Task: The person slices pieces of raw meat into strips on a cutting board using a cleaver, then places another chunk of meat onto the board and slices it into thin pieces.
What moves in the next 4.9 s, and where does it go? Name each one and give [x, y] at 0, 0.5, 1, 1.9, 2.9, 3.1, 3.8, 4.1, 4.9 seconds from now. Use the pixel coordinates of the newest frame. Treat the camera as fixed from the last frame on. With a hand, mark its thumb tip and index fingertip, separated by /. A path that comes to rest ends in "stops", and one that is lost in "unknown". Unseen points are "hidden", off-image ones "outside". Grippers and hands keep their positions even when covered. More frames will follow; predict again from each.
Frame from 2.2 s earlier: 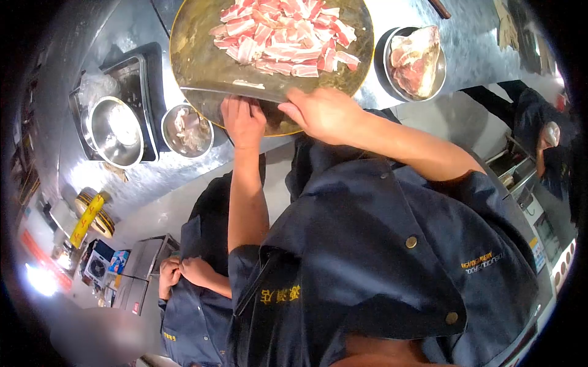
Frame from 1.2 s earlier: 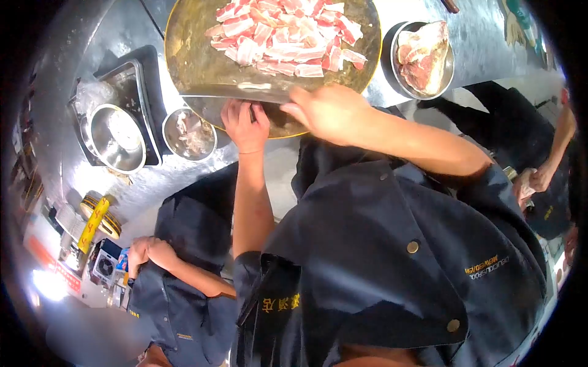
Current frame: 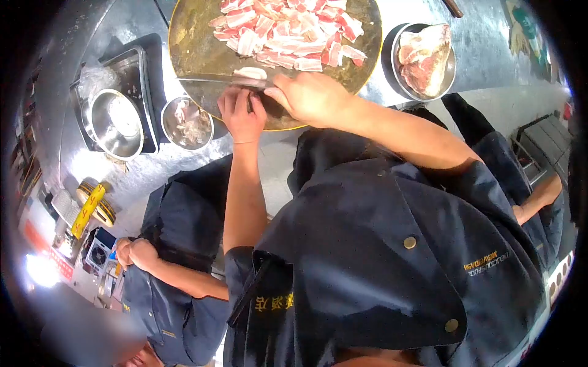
cleaver with wooden handle: [230, 81] [261, 87] [248, 71] [242, 90] [229, 97] [223, 97] [184, 89] [242, 85] [254, 87]
small strip of raw meat: [250, 85] [247, 86] [246, 89] [242, 91] [235, 95] [234, 96] [218, 90] [211, 89] [237, 88]
left hand: [253, 95]/[249, 91] [236, 97]/[233, 88] [236, 99]/[233, 84] [243, 103]/[238, 95] [240, 101]/[233, 95] [241, 103]/[235, 93] [230, 91]/[219, 83] [222, 86]/[199, 84] [240, 95]/[233, 92]
right hand: [270, 97]/[285, 92] [316, 103]/[329, 99] [296, 82]/[309, 80] [288, 106]/[305, 99] [277, 110]/[295, 103] [268, 109]/[286, 100] [229, 96]/[242, 81] [287, 98]/[299, 95] [301, 103]/[315, 96]

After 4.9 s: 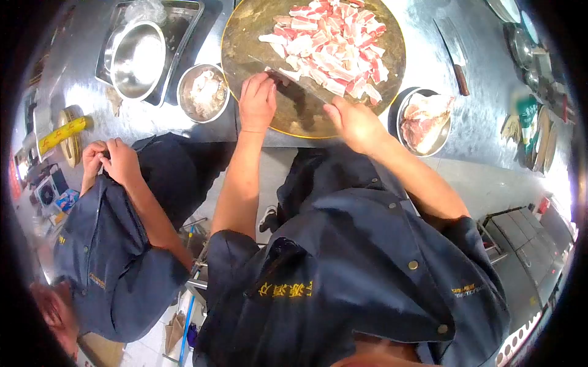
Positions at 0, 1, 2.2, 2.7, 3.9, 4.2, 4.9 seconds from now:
cleaver with wooden handle: [294, 81] [275, 66] [273, 72] [271, 71] [258, 69] [277, 85] [291, 68]
small strip of raw meat: [274, 78] [277, 74] [264, 74] [264, 74] [263, 80] [263, 83] [270, 76]
right hand: [327, 108]/[337, 110] [304, 93]/[315, 97] [310, 102]/[323, 104] [306, 101]/[319, 104] [291, 95]/[304, 97] [313, 113]/[327, 116] [326, 102]/[334, 108]

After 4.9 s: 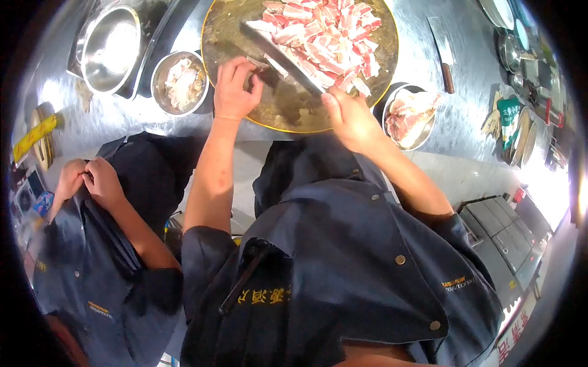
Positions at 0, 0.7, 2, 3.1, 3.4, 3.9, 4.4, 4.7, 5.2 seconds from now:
cleaver with wooden handle: [283, 60] [277, 77] [253, 65] [280, 81] [261, 69] [261, 69] [266, 71] [272, 76] [292, 53]
right hand: [321, 98]/[327, 104] [316, 107]/[324, 111] [291, 90]/[301, 93] [322, 111]/[330, 115] [300, 96]/[310, 101] [303, 96]/[313, 103] [306, 97]/[316, 105] [312, 101]/[319, 109] [338, 83]/[335, 104]

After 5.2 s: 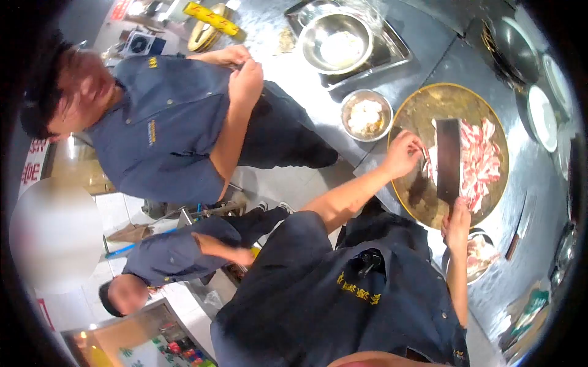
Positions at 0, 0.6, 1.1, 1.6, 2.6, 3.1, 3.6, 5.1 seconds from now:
cleaver with wooden handle: [448, 161] [467, 193] [474, 305] [476, 314] [453, 234] [445, 173] [470, 164] [454, 156]
large chunk of raw meat: [480, 255] [480, 255] [480, 255] [477, 264] [445, 223] [399, 141] [423, 144] [421, 153]
left hand: [421, 151]/[419, 145] [448, 149]/[447, 140] [474, 211]/[486, 199] [465, 282]/[478, 249] [422, 220]/[457, 203] [372, 132]/[410, 130] [427, 163]/[406, 129] [404, 140]/[396, 131]
right hand: [460, 198]/[447, 210] [479, 230]/[458, 250] [456, 326]/[447, 312] [461, 331]/[453, 322] [457, 263]/[456, 264] [451, 200]/[453, 203] [469, 197]/[472, 196] [448, 191]/[455, 192]

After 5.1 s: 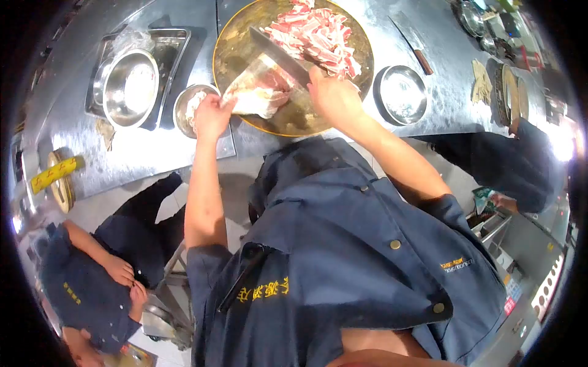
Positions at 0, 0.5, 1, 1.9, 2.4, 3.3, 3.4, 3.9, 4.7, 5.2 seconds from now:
cleaver with wooden handle: [280, 57] [270, 61] [254, 50] [279, 66] [295, 78] [253, 64] [254, 62] [243, 52] [234, 54] [210, 46]
large chunk of raw meat: [260, 89] [264, 79] [260, 72] [271, 75] [277, 80] [241, 67] [239, 67] [232, 58] [234, 54] [228, 54]
left hand: [234, 99]/[222, 101] [274, 88]/[243, 72] [272, 86]/[247, 71] [275, 86]/[243, 67] [283, 96]/[248, 67] [256, 85]/[248, 71] [257, 85]/[249, 69] [253, 82]/[247, 67] stops
right hand: [311, 87]/[318, 79] [308, 93]/[308, 84] [288, 75]/[290, 67] [313, 95]/[311, 85] [327, 106]/[328, 99] [287, 100]/[287, 90] [281, 97]/[288, 92] [270, 79]/[277, 74] [266, 77]/[268, 69] [242, 68]/[244, 55]

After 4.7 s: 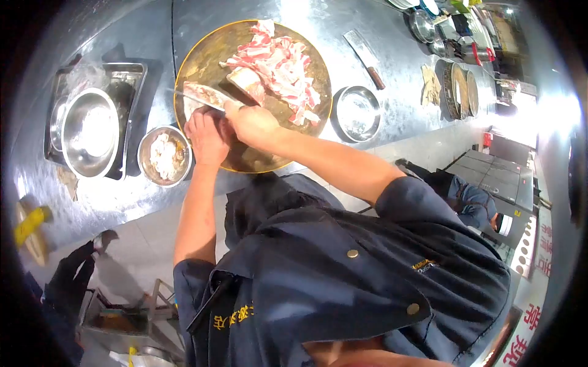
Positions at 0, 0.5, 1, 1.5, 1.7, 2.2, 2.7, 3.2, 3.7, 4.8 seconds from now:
cleaver with wooden handle: [200, 99] [175, 92] [206, 103] [199, 94] [198, 94] [222, 106] [250, 93] [258, 119] [236, 132] [198, 110]
large chunk of raw meat: [204, 105] [198, 104] [207, 108] [206, 105] [208, 105] [218, 111] [223, 136] [227, 135] [230, 132] [216, 119]
long slab of raw meat: hidden hidden hidden hidden hidden [221, 96] [230, 86] stops
left hand: [223, 120]/[214, 112] [220, 121]/[211, 108] [211, 115]/[194, 106] [213, 114]/[202, 104] [215, 116]/[202, 106] [222, 117]/[208, 105] [223, 148]/[196, 132] [233, 141]/[217, 149] [227, 136]/[215, 124] [224, 134]/[216, 124]
right hand: [235, 122]/[235, 112] [210, 115]/[211, 100] [237, 125]/[242, 116] [231, 119]/[239, 110] [237, 121]/[242, 112] [258, 138]/[265, 132] [278, 127]/[280, 119] [283, 147]/[291, 138] [278, 169]/[287, 158] [220, 131]/[220, 113]

